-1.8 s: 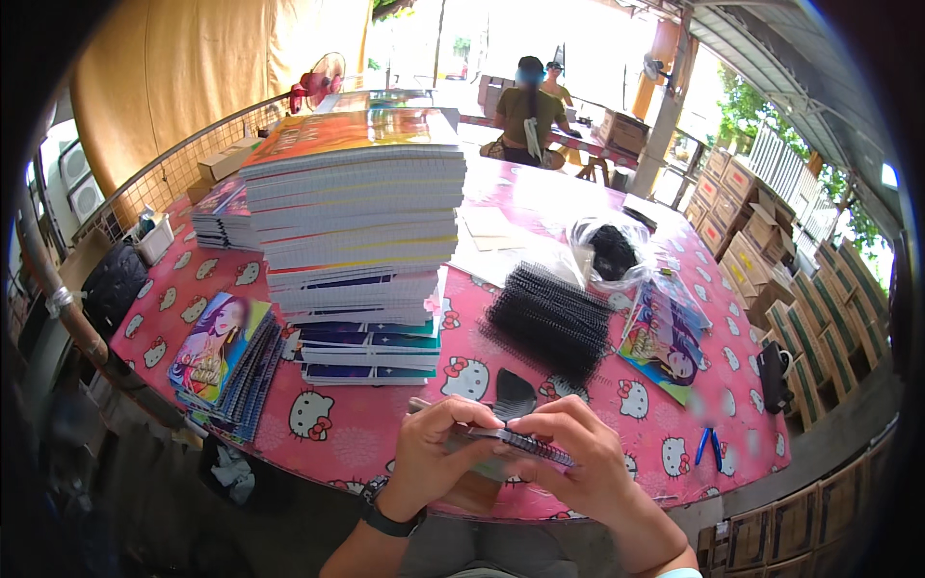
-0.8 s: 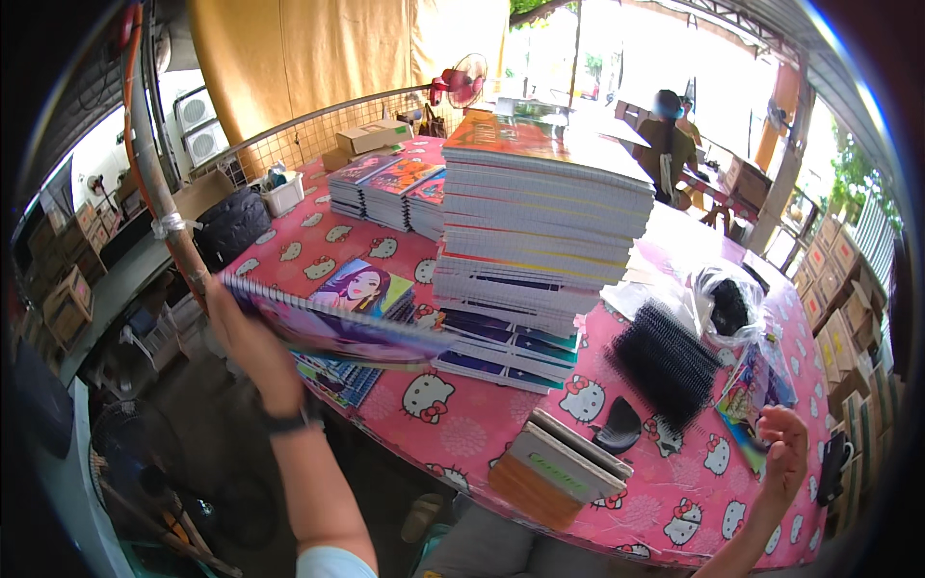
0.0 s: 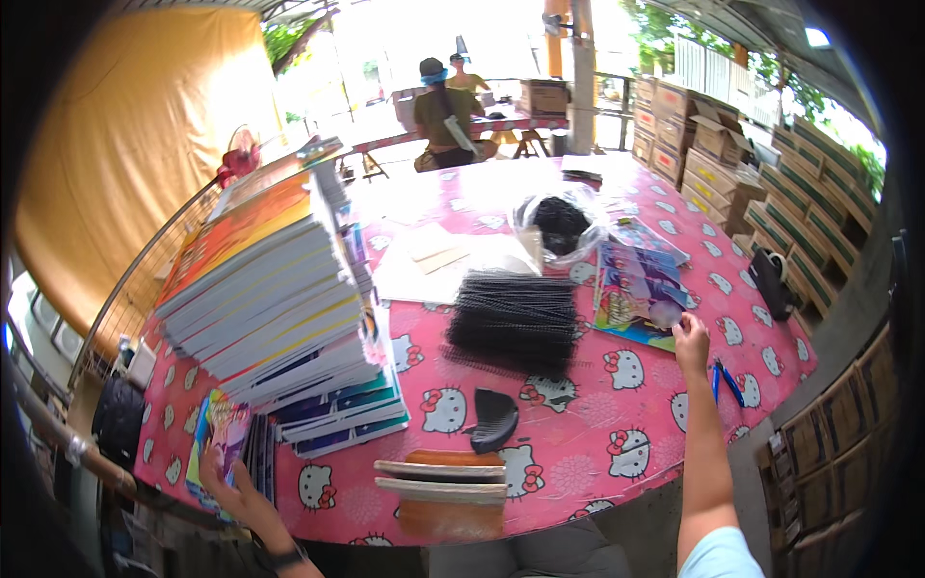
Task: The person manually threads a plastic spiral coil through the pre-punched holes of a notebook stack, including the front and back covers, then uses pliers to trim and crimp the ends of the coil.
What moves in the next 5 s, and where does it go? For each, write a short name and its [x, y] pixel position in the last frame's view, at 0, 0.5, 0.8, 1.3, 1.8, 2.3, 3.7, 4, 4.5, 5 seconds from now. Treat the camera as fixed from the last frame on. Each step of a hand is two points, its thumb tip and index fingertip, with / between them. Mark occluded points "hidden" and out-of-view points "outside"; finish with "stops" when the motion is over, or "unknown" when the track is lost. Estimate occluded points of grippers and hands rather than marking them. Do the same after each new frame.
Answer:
notebook with colorful girl cover: [639, 299] [649, 300] [477, 433] [404, 481] [370, 486] [340, 497] [410, 470] [398, 468] [412, 471] [410, 471]
notebook with colorful girl cover: hidden hidden [644, 289] [644, 289] [636, 286] [626, 297] [647, 386] stops
black plastic spiral coil: hidden hidden hidden hidden hidden hidden hidden [492, 375] [558, 452] [550, 462]
left hand: [235, 459]/[212, 448] [343, 496]/[280, 464] [399, 464]/[366, 418] [345, 468]/[335, 451] [337, 490]/[336, 462] [341, 492]/[328, 475] [504, 480]/[487, 450] [496, 471]/[482, 443] [489, 481]/[493, 475] [494, 483]/[496, 478]
right hand: [672, 325]/[679, 320] [682, 317]/[693, 306] [566, 452]/[589, 408] [521, 492]/[514, 477] [670, 280]/[692, 283] [654, 302]/[681, 280] [534, 377]/[531, 372] [487, 372]/[488, 370] [564, 457]/[542, 434] [539, 471]/[532, 462]

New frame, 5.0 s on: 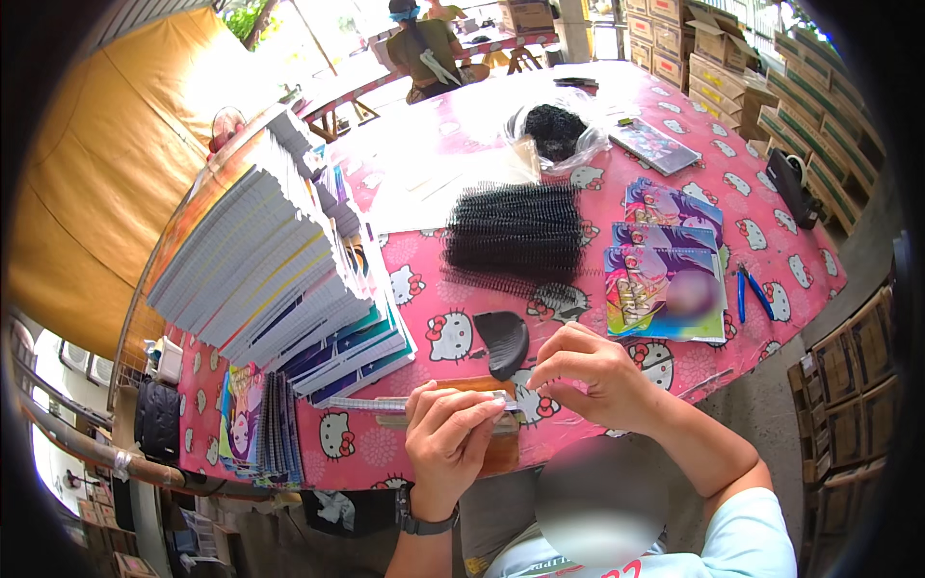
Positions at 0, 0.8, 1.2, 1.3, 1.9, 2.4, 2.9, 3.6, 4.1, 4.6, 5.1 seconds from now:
notebook with colorful girl cover: [412, 406] [413, 405] [408, 405] [409, 404] [413, 411] [418, 408] [418, 410] [417, 409] [424, 407] [413, 407] [457, 399]
black curved rubber piece: [502, 342] [502, 342] [502, 342] [502, 342] [502, 342] [500, 348] [501, 341] [533, 379] [518, 378] [499, 387] [492, 372]
black plastic spiral coil: [556, 384] [537, 397] [548, 402] [552, 405] [577, 420] [576, 412] [574, 417] [584, 410] [610, 409] [569, 418] [546, 398]
left hand: [499, 412]/[497, 406] [498, 410]/[497, 405] [496, 411]/[499, 403] [498, 410]/[499, 404] [520, 423]/[512, 404] [513, 425]/[506, 403] [513, 424]/[496, 403] [508, 413]/[499, 398] [472, 414]/[443, 387] [472, 417]/[429, 378] [406, 402]/[366, 381]
right hand: [546, 395]/[534, 385] [539, 399]/[519, 399] [545, 411]/[519, 400] [542, 412]/[518, 400] [518, 358]/[502, 332] [510, 384]/[496, 333] [508, 378]/[495, 331] [565, 395]/[516, 372] [548, 408]/[513, 384] [512, 405]/[491, 372] [492, 387]/[473, 367]

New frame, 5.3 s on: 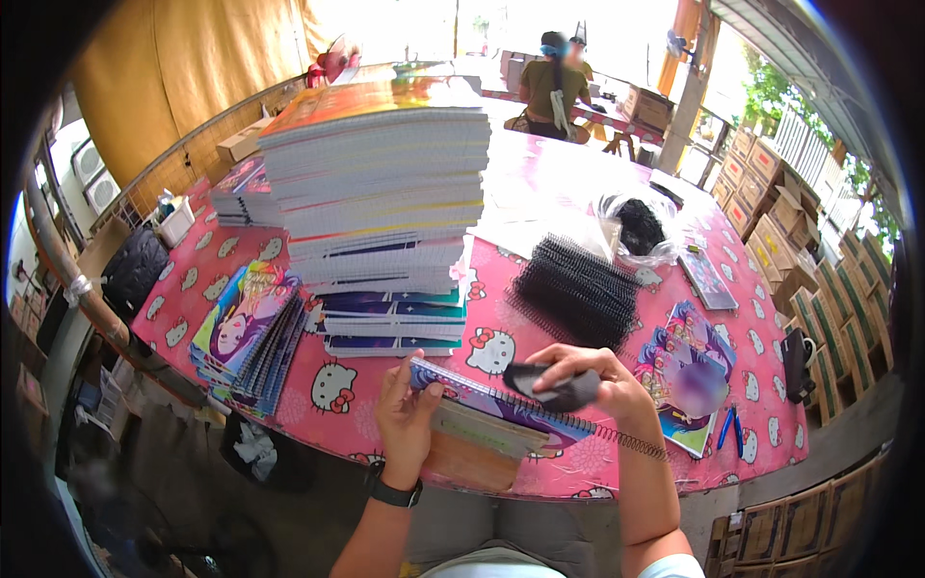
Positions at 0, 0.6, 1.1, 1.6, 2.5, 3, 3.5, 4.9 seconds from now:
notebook with colorful girl cover: [499, 403] [503, 406] [503, 406] [521, 420] [508, 437] [237, 305] [247, 303] [247, 303]
notebook with colorful girl cover: [679, 396] [679, 396] [679, 396] [679, 396] [679, 396] [679, 396] [670, 405] [576, 401]
black curved rubber piece: [551, 386] [509, 362] [488, 357] [517, 374] [558, 396] stops
black plastic spiral coil: [575, 423] [539, 414] [523, 407] [527, 405] hidden hidden hidden hidden
left hand: [441, 385]/[419, 351] [444, 387]/[421, 351] [443, 383]/[421, 349] [503, 410]/[499, 385] [450, 428]/[445, 408] [205, 330]/[173, 332] [270, 354]/[241, 335] [489, 397]/[448, 332]
right hand: [562, 401]/[537, 381] [535, 373]/[504, 363] [494, 365]/[475, 354] [542, 428]/[544, 378] [543, 444]/[571, 369] [618, 441]/[625, 415] [696, 422]/[716, 419] [640, 430]/[671, 401]

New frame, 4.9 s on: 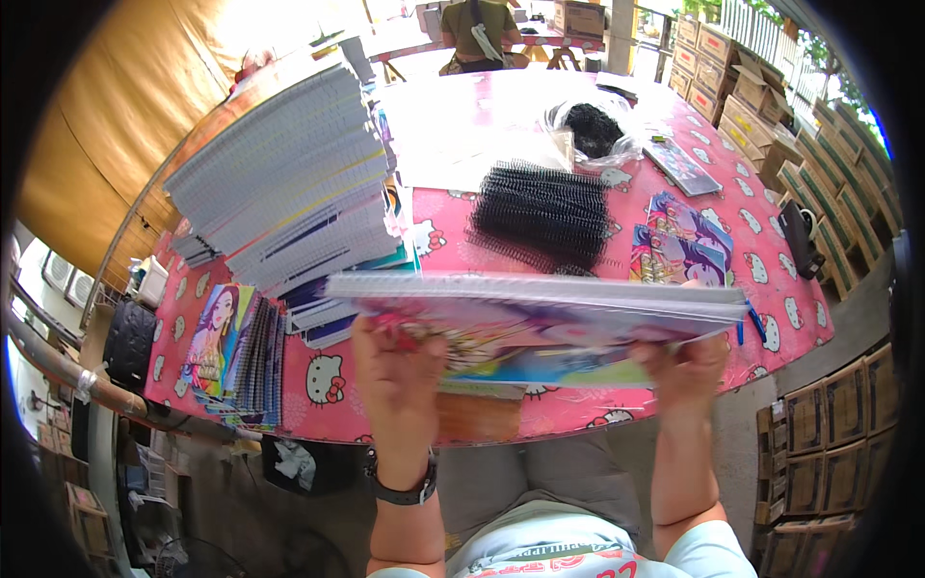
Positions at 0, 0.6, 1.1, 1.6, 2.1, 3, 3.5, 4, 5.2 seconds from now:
notebook with colorful girl cover: [535, 327] [435, 356] [438, 356] [464, 351] [448, 343] [463, 345] [451, 342] [446, 345] [436, 352]
black curved rubber piece: [543, 323] [543, 323] [543, 323] [543, 323] [543, 323] [525, 329] [569, 334] [587, 336] [512, 317]
black plastic spiral coil: hidden hidden [526, 262] [617, 192] [591, 357] [593, 376] [594, 386] [565, 383] [561, 369]
left hand: [442, 346]/[383, 291] [360, 357]/[325, 334] [355, 339]/[351, 320] [354, 336]/[364, 326] [551, 365]/[530, 337] [543, 377]/[542, 359] [545, 378]/[542, 359] [530, 380]/[512, 349] [454, 353]/[374, 313]
right hand: [627, 342]/[654, 301] [546, 375]/[534, 356] [502, 278]/[511, 260] [596, 197]/[590, 159] [593, 367]/[575, 334] [531, 326]/[525, 285] [573, 367]/[578, 339] [636, 343]/[573, 339] [530, 331]/[498, 316]

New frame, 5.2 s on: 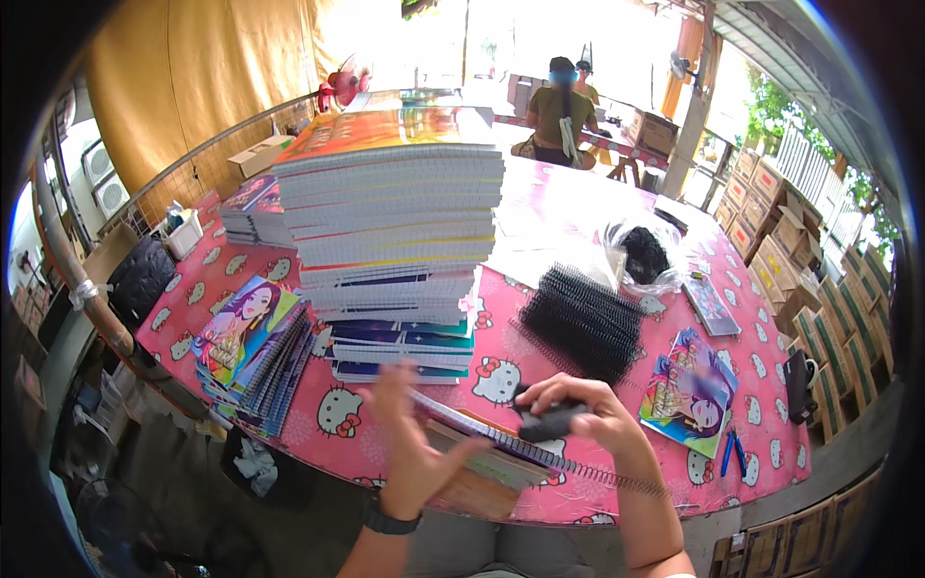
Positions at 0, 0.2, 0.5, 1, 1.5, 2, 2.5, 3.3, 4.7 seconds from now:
notebook with colorful girl cover: [484, 432] [498, 436] [510, 443] [513, 443] [515, 442] [524, 454] [536, 481] [252, 327] [260, 330]
notebook with colorful girl cover: [685, 406] [685, 406] [685, 406] [685, 406] [685, 406] [685, 406] [685, 406] [687, 407] [559, 419]
black curved rubber piece: [551, 418] [527, 406] [551, 421] [508, 409] [485, 393] [502, 392] stops
black plastic spiral coil: [581, 470] [568, 459] [563, 461] [538, 447] [528, 439] [537, 440] [538, 454] hidden hidden
left hand: [486, 433]/[427, 377] [460, 431]/[412, 381] [458, 423]/[428, 382] [457, 418]/[434, 382] [452, 416]/[435, 382] [523, 448]/[521, 431] [539, 456]/[535, 435] [297, 342]/[286, 304] [494, 400]/[474, 351]
right hand: [569, 434]/[536, 413] [529, 425]/[526, 410] [553, 430]/[537, 415] [510, 398]/[498, 393] [499, 407]/[492, 390] [533, 468]/[545, 432] [537, 484]/[555, 443] [695, 433]/[696, 430] [667, 431]/[690, 407]

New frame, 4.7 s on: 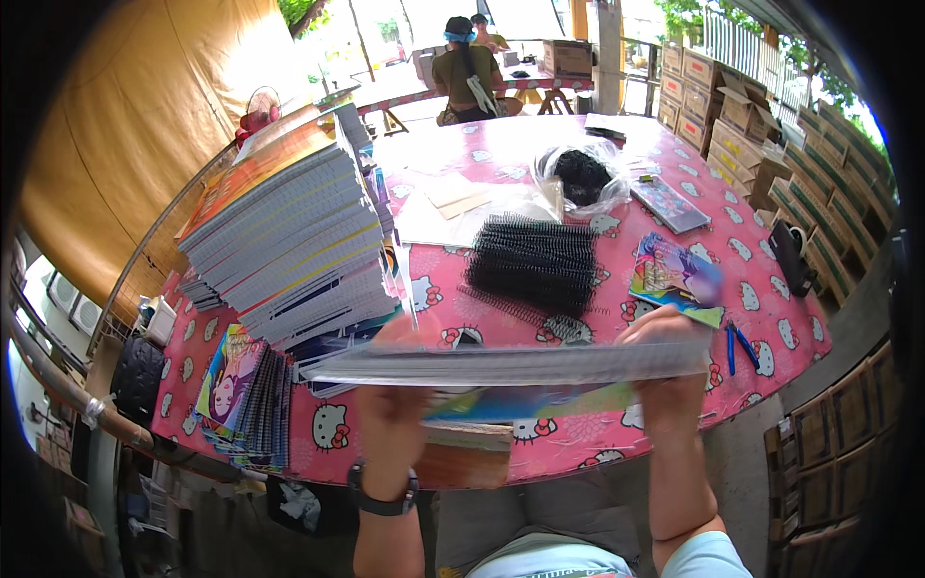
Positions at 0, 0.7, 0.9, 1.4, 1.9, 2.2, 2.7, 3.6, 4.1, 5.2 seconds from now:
notebook with colorful girl cover: [506, 373] [409, 412] [435, 407] [458, 413] [445, 410] [449, 406] [448, 410] [461, 403] [444, 407] [446, 409]
black curved rubber piece: [465, 340] [465, 340] [465, 340] [465, 340] [465, 340] [465, 340] [465, 340] [465, 340] [462, 366] [553, 378]
black plastic spiral coil: hidden hidden [533, 305] [525, 316] [598, 390] [581, 401] [579, 417] [567, 421] [579, 433] [601, 435]
left hand: [426, 373]/[397, 333] [346, 411]/[335, 377] [356, 400]/[363, 367] [355, 390]/[356, 367] [545, 421]/[531, 400] [546, 414]/[532, 386] [541, 424]/[536, 401] [549, 436]/[532, 398] [547, 442]/[537, 423] [529, 434]/[515, 413]
right hand: [626, 354]/[646, 321] [538, 406]/[529, 396] [533, 322]/[534, 309] [525, 332]/[525, 317] [591, 396]/[573, 362] [578, 423]/[565, 374] [579, 428]/[562, 405] [570, 435]/[549, 403] [462, 386]/[470, 337] [552, 394]/[549, 373]

